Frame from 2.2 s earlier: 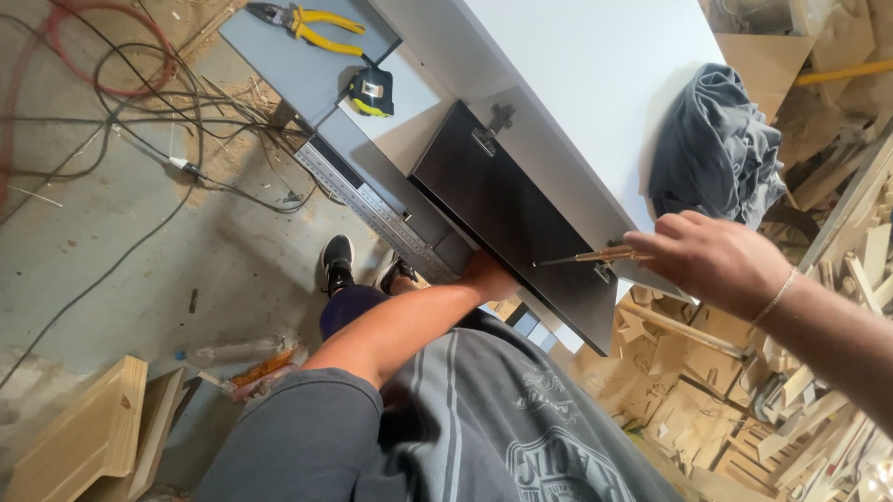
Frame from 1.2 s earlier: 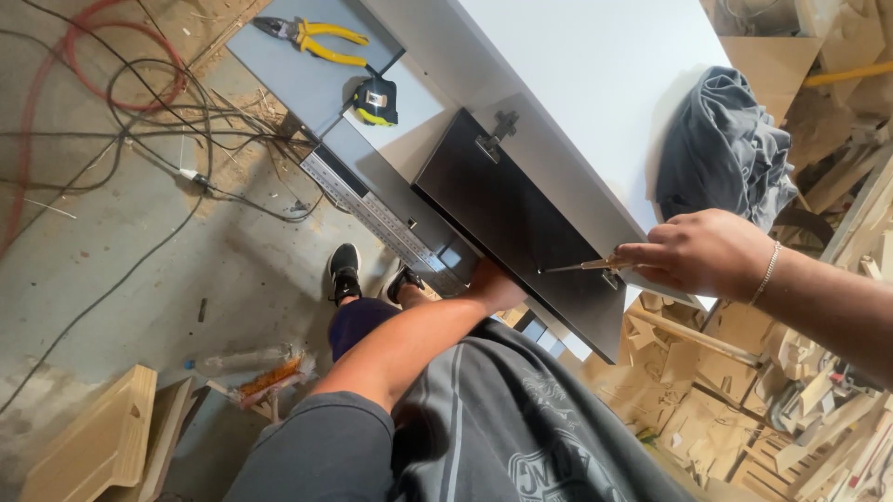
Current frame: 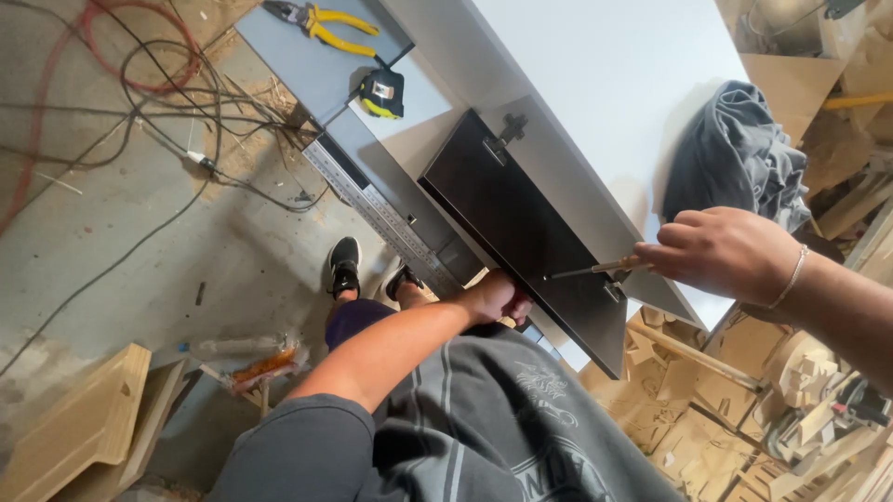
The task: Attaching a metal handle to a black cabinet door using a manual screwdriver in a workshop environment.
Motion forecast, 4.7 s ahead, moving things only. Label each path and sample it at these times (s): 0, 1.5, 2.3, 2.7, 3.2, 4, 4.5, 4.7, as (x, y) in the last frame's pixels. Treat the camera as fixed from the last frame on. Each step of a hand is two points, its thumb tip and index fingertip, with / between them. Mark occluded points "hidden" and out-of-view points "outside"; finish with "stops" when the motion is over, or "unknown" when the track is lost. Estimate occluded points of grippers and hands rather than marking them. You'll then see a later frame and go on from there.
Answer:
screwdriver with clear handle: (611, 266) (586, 284) (576, 290) (591, 279) (604, 263) stops
small silver screw: (546, 278) (526, 279) (523, 281) (532, 279) (545, 273) stops
left hand: (526, 285)/(525, 295) (528, 293)/(519, 300) (528, 289)/(519, 295) (510, 302)/(504, 305) (543, 296)/(545, 286) stops
right hand: (654, 269)/(638, 255) (632, 295)/(627, 293) (602, 297)/(587, 285) (624, 287)/(617, 273) (649, 272)/(649, 261) (634, 280)/(625, 264) (649, 275)/(626, 252) (633, 278)/(620, 262)

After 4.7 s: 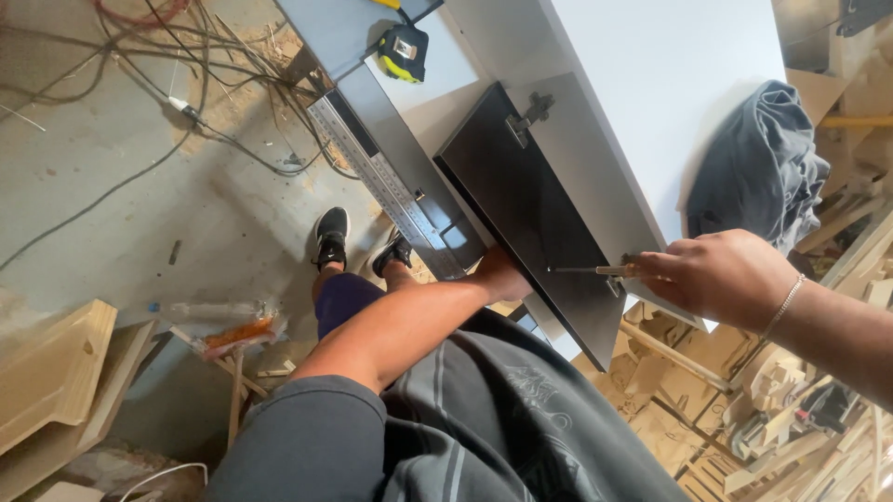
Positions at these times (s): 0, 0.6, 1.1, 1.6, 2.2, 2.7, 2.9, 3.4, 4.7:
screwdriver with clear handle: (611, 271) (611, 269) (614, 272) (611, 271) (615, 267) (612, 272) (615, 273) (637, 271) (629, 301)
black cabinet door: (533, 223) (535, 225) (536, 225) (534, 224) (538, 224) (535, 222) (536, 221) (555, 237) (615, 235)
small silver screw: (548, 269) (551, 269) (552, 269) (550, 270) (553, 266) (552, 268) (551, 266) (582, 247) (582, 247)
left hand: (547, 292)/(545, 282) (547, 285)/(543, 275) (548, 285)/(544, 276) (546, 284)/(541, 276) (547, 279)/(541, 270) (546, 279)/(539, 271) (547, 278)/(540, 270) (557, 286)/(539, 277) (589, 250)/(582, 244)
right hand: (644, 284)/(631, 265) (672, 268)/(627, 256) (635, 279)/(636, 274) (648, 286)/(626, 257) (665, 272)/(631, 267) (630, 282)/(622, 270) (633, 281)/(627, 274) (634, 303)/(647, 314) (654, 284)/(661, 280)

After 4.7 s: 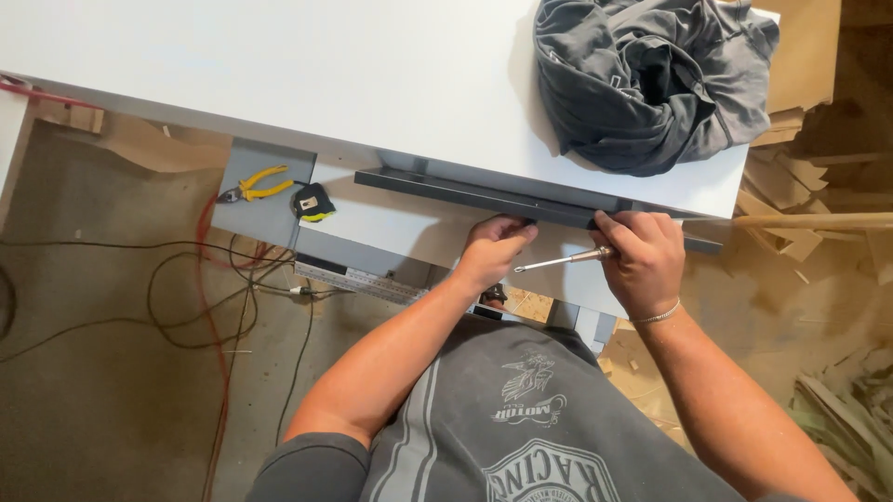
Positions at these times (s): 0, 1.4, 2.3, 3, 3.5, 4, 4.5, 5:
screwdriver with clear handle: (579, 257) (579, 272) (579, 276) (533, 254) (671, 258) (664, 259) (639, 249) (572, 257)
black cabinet door: (537, 208) (535, 209) (534, 212) (530, 211) (511, 230) (510, 234) (502, 233) (493, 244)
left hand: (534, 230)/(531, 227) (536, 238)/(535, 239) (544, 241)/(542, 247) (517, 232)/(526, 239) (521, 266)/(527, 279) (512, 254)/(521, 279) (505, 251)/(517, 268) (493, 261)/(493, 278)
right hand: (591, 227)/(597, 218) (592, 240)/(596, 232) (591, 245)/(593, 236) (556, 249)/(550, 225) (659, 278)/(656, 264) (668, 282)/(663, 292) (658, 271)/(669, 290) (596, 283)/(614, 279)

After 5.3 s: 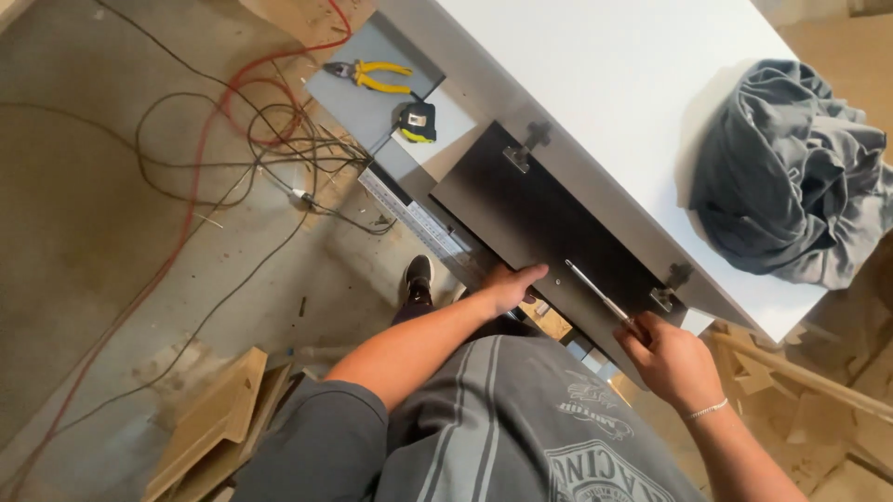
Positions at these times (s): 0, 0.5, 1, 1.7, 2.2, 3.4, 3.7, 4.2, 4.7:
screwdriver with clear handle: (606, 300) (610, 308) (594, 303) (581, 286) (561, 278) (602, 266) (604, 265) (601, 262) (596, 263)
black cabinet door: (551, 244) (545, 233) (536, 233) (530, 230) (516, 226) (543, 226) (546, 225) (548, 222) (530, 225)
small silver screw: (557, 282) (557, 282) (557, 282) (529, 270) (519, 270) (548, 266) (548, 266) (546, 261) (542, 268)
left hand: (548, 267)/(536, 275) (535, 256)/(523, 261) (528, 246)/(511, 259) (527, 246)/(514, 257) (522, 252)/(516, 268) (552, 299)/(553, 297) (555, 297)/(556, 295) (557, 294)/(557, 289) (540, 288)/(540, 299)
right hand: (619, 338)/(637, 344) (617, 343)/(629, 345) (620, 333)/(615, 307) (619, 309)/(597, 291) (601, 295)/(565, 279) (663, 283)/(606, 264) (645, 281)/(609, 263) (623, 270)/(621, 265) (638, 273)/(622, 258)

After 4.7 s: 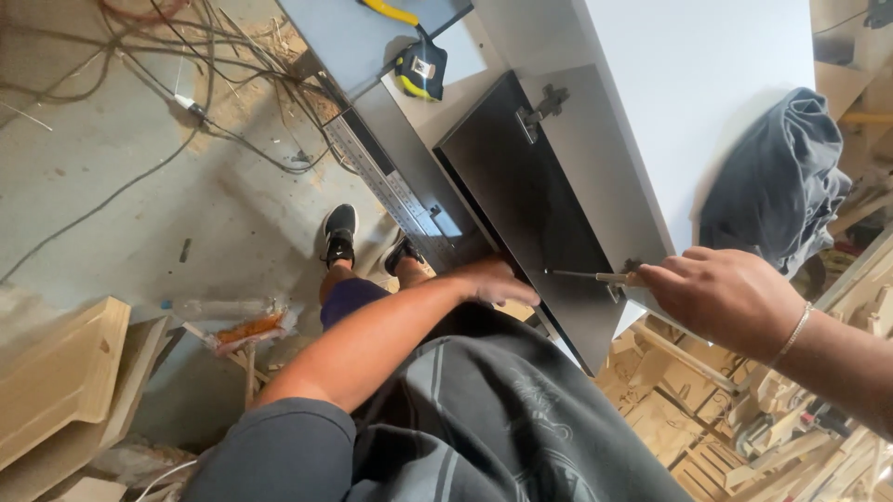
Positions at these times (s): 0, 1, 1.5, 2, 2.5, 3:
left hand: (539, 292)/(526, 297) (541, 252)/(531, 269) (538, 256)/(528, 280) (538, 257)/(523, 280) (537, 258)/(516, 282) (543, 259)/(525, 287)
right hand: (653, 296)/(637, 277) (664, 301)/(606, 272) (629, 300)/(602, 274) (617, 293)/(611, 284) (644, 312)/(596, 275) (616, 293)/(614, 290)

